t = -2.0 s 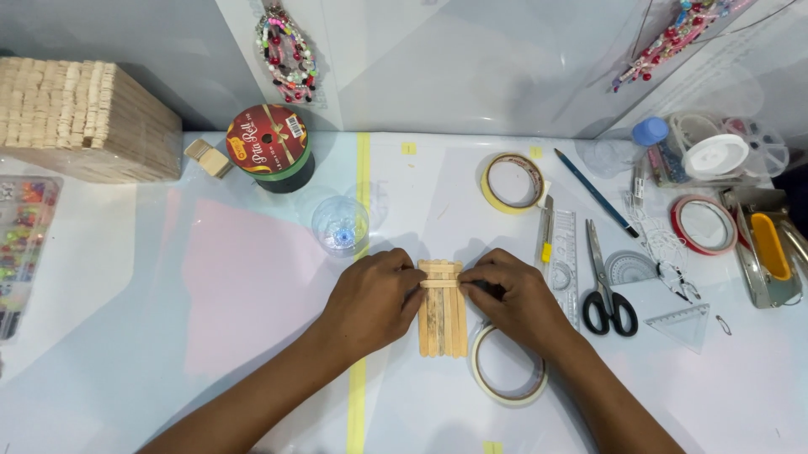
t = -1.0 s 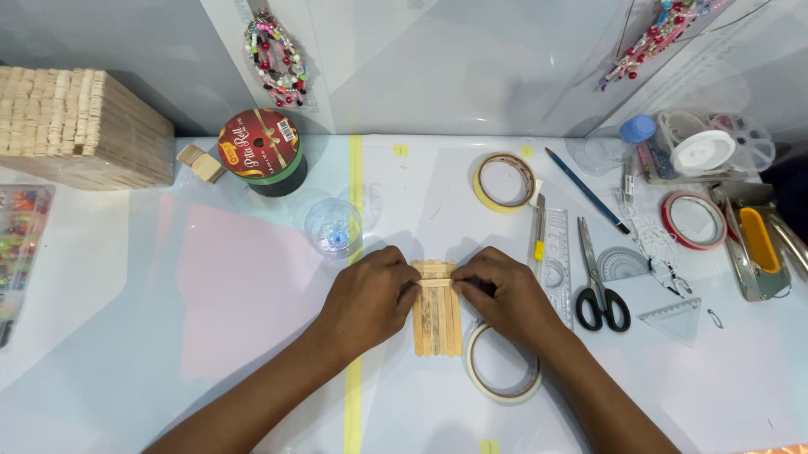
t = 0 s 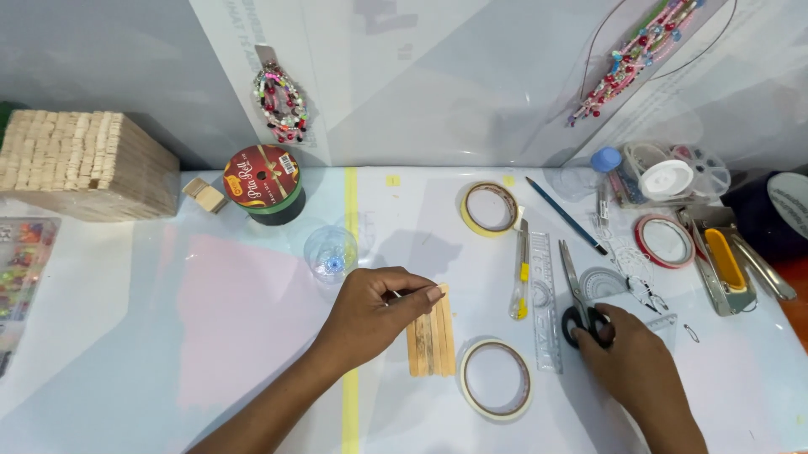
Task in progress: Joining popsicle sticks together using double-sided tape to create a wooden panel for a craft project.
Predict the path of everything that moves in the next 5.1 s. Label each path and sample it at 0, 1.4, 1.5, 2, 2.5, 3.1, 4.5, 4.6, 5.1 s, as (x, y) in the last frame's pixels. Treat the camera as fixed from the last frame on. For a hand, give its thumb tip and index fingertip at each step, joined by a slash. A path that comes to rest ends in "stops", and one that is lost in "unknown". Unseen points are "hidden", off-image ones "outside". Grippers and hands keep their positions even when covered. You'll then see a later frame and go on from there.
short cut popsicle stick piece: (419, 291) (422, 300) (422, 300) (420, 302) (419, 303) (421, 301) (436, 324) (434, 321) (427, 303)
black-handled scissors: (579, 303) (456, 346) (456, 346) (454, 342) (455, 342) (454, 342) (553, 297) stops
left hand: (437, 291)/(443, 298) (435, 303)/(440, 304) (434, 303)/(439, 304) (436, 303)/(441, 305) (436, 304)/(440, 305) (437, 304)/(440, 303) (427, 320)/(442, 278) (425, 318)/(439, 273) (331, 223)/(329, 196)
right hand: (574, 333)/(596, 309) (455, 386)/(442, 340) (454, 383)/(442, 340) (452, 381)/(443, 339) (453, 381)/(446, 337) (453, 380)/(447, 337) (442, 331)/(435, 318) (441, 328)/(434, 314) (449, 311)/(440, 300)

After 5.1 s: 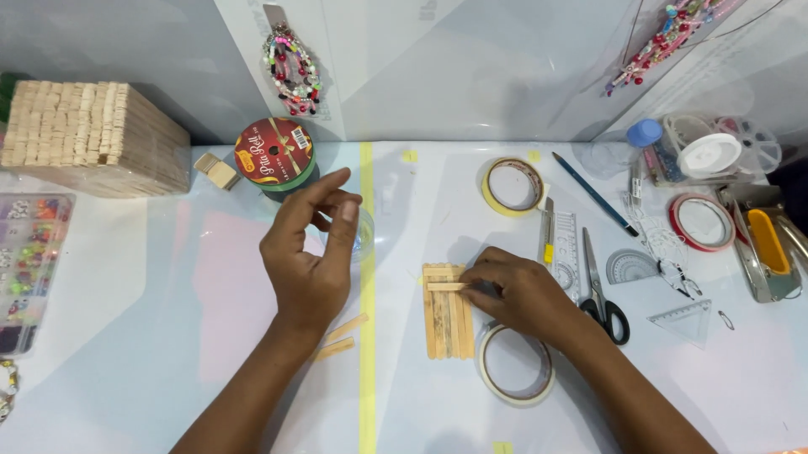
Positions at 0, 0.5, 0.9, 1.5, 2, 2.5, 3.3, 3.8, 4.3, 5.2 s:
clear plastic bottle top with blue cap: (359, 232) (359, 232) (359, 232) (359, 232) (359, 232) (359, 232) (359, 232) (356, 240) (469, 269) (488, 249)
left hand: (349, 203)/(346, 174) (369, 215)/(344, 160) (356, 270)/(353, 184) (399, 276)/(405, 249) (438, 337)/(427, 329) (435, 334)/(427, 323) (437, 326)/(436, 304) (374, 274)/(341, 196) (472, 311)/(455, 210) (437, 288)/(439, 279)
right hand: (469, 295)/(460, 284) (470, 288)/(459, 276) (494, 262)/(485, 255) (458, 288)/(451, 282) (457, 289)/(451, 281) (458, 286)/(452, 279) (463, 286)/(454, 277) (490, 259)/(482, 246) (463, 312)/(472, 232) (480, 279)/(498, 207)

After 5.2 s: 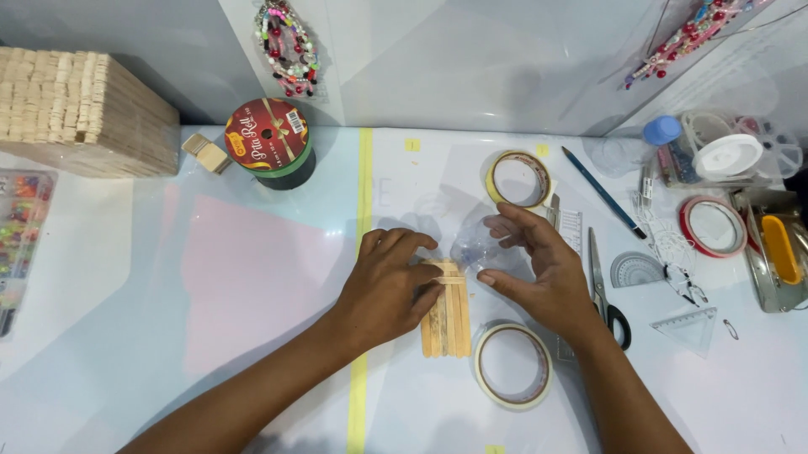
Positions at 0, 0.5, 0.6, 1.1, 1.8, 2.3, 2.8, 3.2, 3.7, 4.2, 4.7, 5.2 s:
clear plastic bottle top with blue cap: (490, 248) (465, 262) (464, 262) (490, 244) (492, 243) (488, 247) (483, 255) (479, 256) (456, 261) (451, 263) (452, 263) (464, 258)
left hand: (434, 286)/(437, 276) (421, 285)/(425, 271) (422, 284)/(427, 274) (426, 285)/(429, 278) (426, 283)/(433, 278) (428, 283)/(432, 278) (428, 282)/(432, 277) (420, 277)/(429, 267) (399, 280)/(422, 221) (416, 297)/(428, 219) stops
right hand: (480, 278)/(503, 204) (454, 295)/(471, 217) (455, 293)/(472, 215) (480, 275)/(506, 198) (483, 275)/(507, 201) (475, 279)/(500, 202) (468, 286)/(492, 206) (464, 288)/(487, 208) (446, 300)/(463, 218) (445, 300)/(455, 223) (444, 302)/(454, 226) (452, 292)/(472, 211)

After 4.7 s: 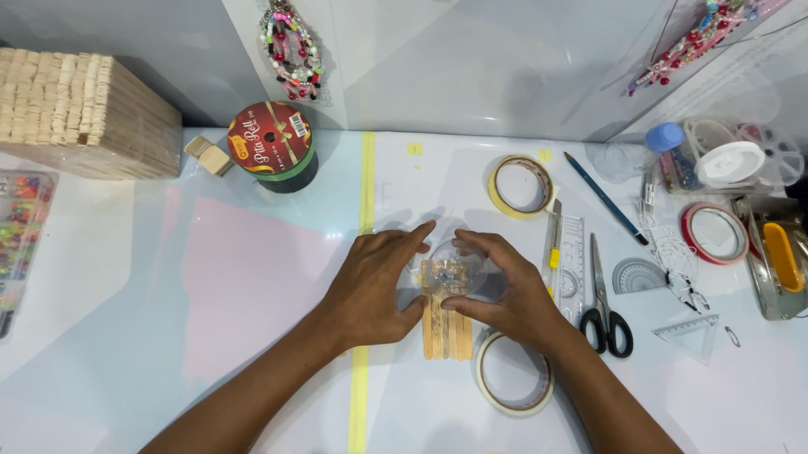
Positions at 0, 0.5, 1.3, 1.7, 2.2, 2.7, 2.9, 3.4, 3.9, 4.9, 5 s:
short cut popsicle stick piece: (442, 284) (442, 284) (442, 284) (444, 285) (446, 285) (447, 286) (448, 287) (447, 288) (451, 284) (422, 241) (426, 252)
clear plastic bottle top with blue cap: (454, 269) (466, 263) (512, 227) stops
white double-sided tape roll: (514, 372) (514, 372) (514, 372) (514, 372) (514, 372) (514, 372) (514, 372) (514, 372) (514, 372) (515, 359) (514, 328)
left hand: (419, 301)/(431, 225) (416, 300)/(431, 228) (416, 279)/(427, 270) (429, 275)/(437, 267) (427, 287)/(433, 283) (424, 288)/(430, 286) (425, 287)/(432, 282) (423, 290)/(427, 288) (422, 284)/(420, 285) (427, 249)/(436, 250) (431, 257)/(436, 264)
right hand: (447, 307)/(457, 232) (454, 298)/(475, 217) (484, 285)/(474, 277) (458, 293)/(454, 289) (460, 293)/(453, 287) (466, 289)/(460, 284) (466, 292)/(461, 287) (470, 289)/(465, 285) (467, 286)/(464, 282) (503, 383)/(508, 331) (516, 367)/(535, 306)

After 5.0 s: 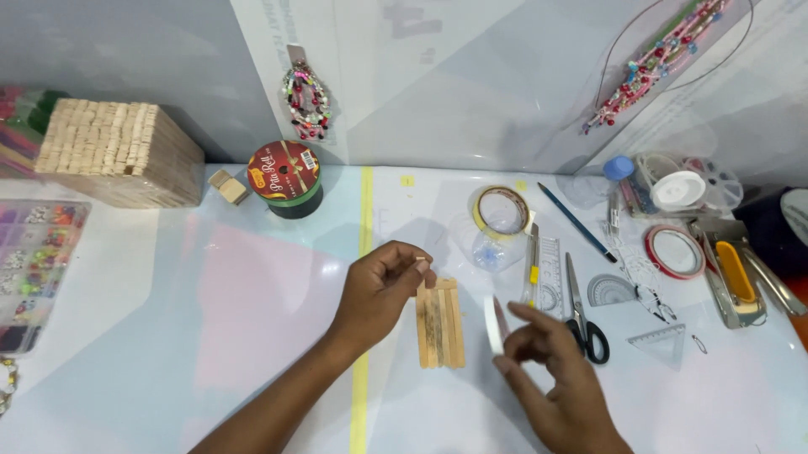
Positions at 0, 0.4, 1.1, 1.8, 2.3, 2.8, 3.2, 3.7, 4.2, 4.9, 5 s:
short cut popsicle stick piece: (419, 261) (374, 253) (375, 270) (387, 276) (381, 268) (375, 260) (410, 267) (417, 290) (438, 283) stops
white double-sided tape roll: (497, 329) (434, 272) (439, 278) (442, 276) (435, 288) (461, 284) (477, 279) (467, 287) (481, 284) (472, 298) (474, 298)
left hand: (423, 265)/(428, 271) (401, 255)/(403, 254) (418, 265)/(420, 260) (419, 267)/(419, 267) (440, 288)/(440, 285) (372, 243)/(399, 259) (427, 270)/(434, 254) (443, 291)/(438, 268) (434, 286)/(439, 271) (441, 285)/(444, 266) (444, 287)/(446, 272)
right hand: (500, 363)/(514, 307) (451, 305)/(458, 259) (447, 317)/(446, 274) (449, 305)/(455, 248) (457, 288)/(446, 281) (479, 279)/(467, 274) (472, 278)/(469, 269) (449, 292)/(453, 270) (464, 284)/(468, 270) (459, 293)/(451, 288) (462, 293)/(456, 291)

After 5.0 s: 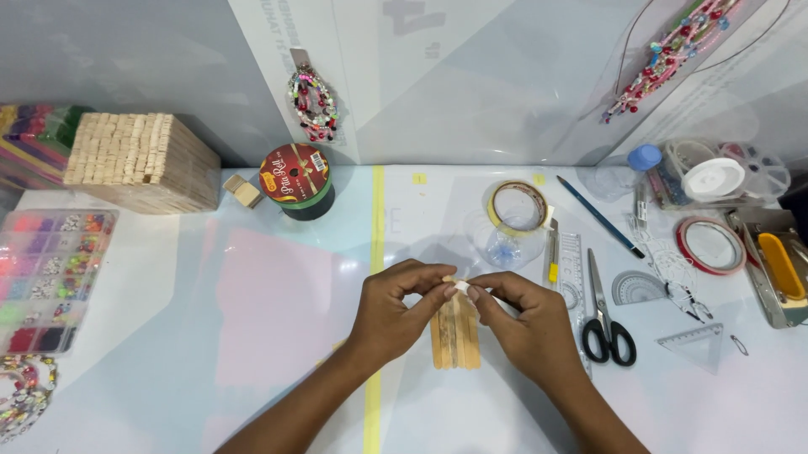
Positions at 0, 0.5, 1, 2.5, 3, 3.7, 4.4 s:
short cut popsicle stick piece: (449, 281) (446, 284) (444, 305) (452, 294) (455, 298) (455, 299) hidden
white double-sided tape roll: (485, 299) (508, 285) (482, 290) (479, 312) (482, 319) stops
left hand: (453, 288)/(455, 272) (430, 268)/(433, 259) (451, 289)/(446, 240) (446, 294)/(461, 277) (448, 297)/(465, 282) (456, 300)/(468, 281) (456, 302)/(469, 284)
right hand: (472, 294)/(466, 292) (496, 281)/(489, 265) (465, 292)/(464, 267) (470, 303)/(465, 301) (466, 304)/(461, 304) (462, 303)/(461, 304) (458, 302)/(458, 303)

